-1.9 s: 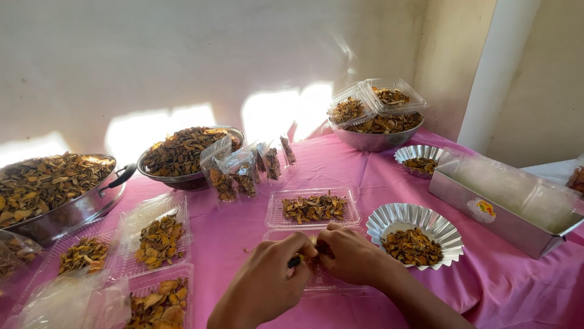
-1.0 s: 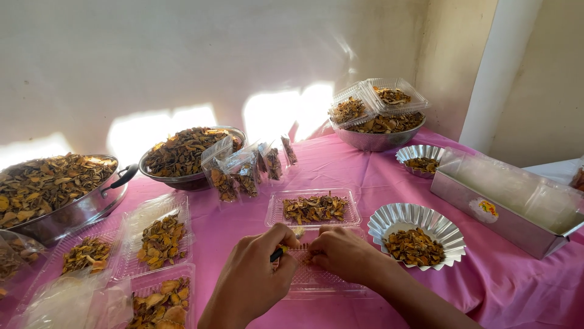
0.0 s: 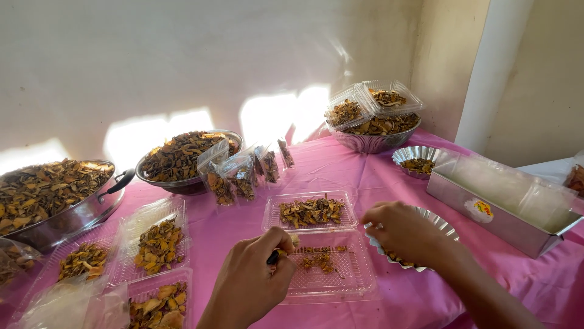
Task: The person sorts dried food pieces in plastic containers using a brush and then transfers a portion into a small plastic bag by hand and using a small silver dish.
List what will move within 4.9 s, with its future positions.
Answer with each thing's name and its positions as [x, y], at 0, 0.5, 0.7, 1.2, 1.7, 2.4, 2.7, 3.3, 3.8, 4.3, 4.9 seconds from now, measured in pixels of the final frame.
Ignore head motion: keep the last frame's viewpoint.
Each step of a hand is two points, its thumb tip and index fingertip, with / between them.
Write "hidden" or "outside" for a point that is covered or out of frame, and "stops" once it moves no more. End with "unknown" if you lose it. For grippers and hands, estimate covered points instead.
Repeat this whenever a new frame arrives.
left hand: [287, 260]/[289, 257] [295, 252]/[296, 258] [285, 248]/[288, 252] [282, 246]/[284, 248] [280, 245]/[282, 245] [279, 245]/[280, 245] [278, 244]/[279, 244] [284, 249]/[285, 246] [288, 250]/[287, 249] stops
right hand: [369, 231]/[365, 236] [319, 267]/[331, 268] [318, 270]/[315, 262] [323, 264]/[327, 269] [319, 267]/[328, 275] [318, 271]/[326, 275] [405, 232]/[408, 240] [350, 244]/[349, 252] [347, 248]/[348, 257] [316, 255]/[319, 262] [328, 257]/[341, 264]

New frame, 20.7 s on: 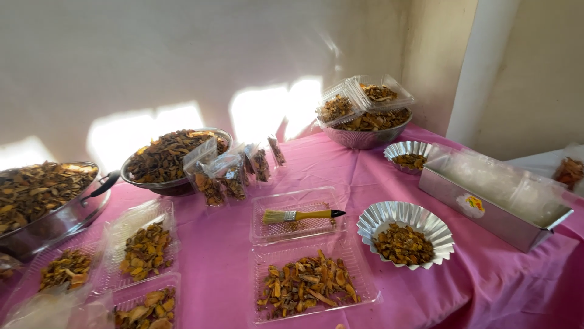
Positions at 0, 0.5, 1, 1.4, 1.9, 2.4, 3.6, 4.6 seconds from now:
larger fluted silver dish: [405, 235] [411, 240] [383, 241] [313, 266] [325, 266] stops
small clear plastic bag: hidden [497, 316] [509, 322] [481, 277] [529, 300] [538, 310] [353, 219] [344, 225]
left hand: [359, 326]/outside [386, 277]/[386, 281] [349, 277]/[353, 269] [293, 301]/[291, 296] [309, 319]/[294, 286] [466, 297]/[465, 285] [305, 249]/[311, 250] [324, 270]/[321, 249]

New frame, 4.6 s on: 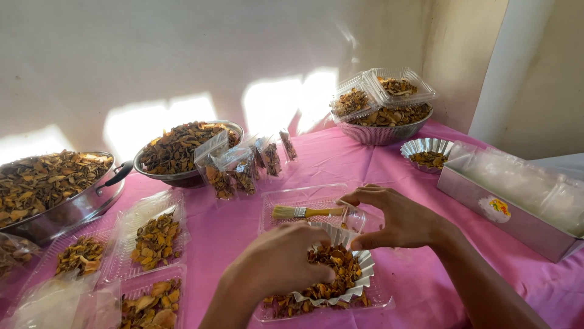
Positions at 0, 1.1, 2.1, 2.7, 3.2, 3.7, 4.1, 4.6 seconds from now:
left hand: [330, 271]/[328, 248] [321, 204]/[325, 197] [322, 263]/[331, 265] [329, 232]/[331, 213] [321, 251]/[318, 251] [318, 283]/[321, 267] [336, 292]/[348, 269] [320, 278]/[342, 277]
right hand: [351, 250]/[339, 203] [348, 254]/[345, 209] [349, 246]/[340, 198] [346, 257]/[333, 204] [345, 247]/[337, 198] [343, 243]/[338, 196] [340, 235]/[343, 194] [345, 237]/[346, 195]

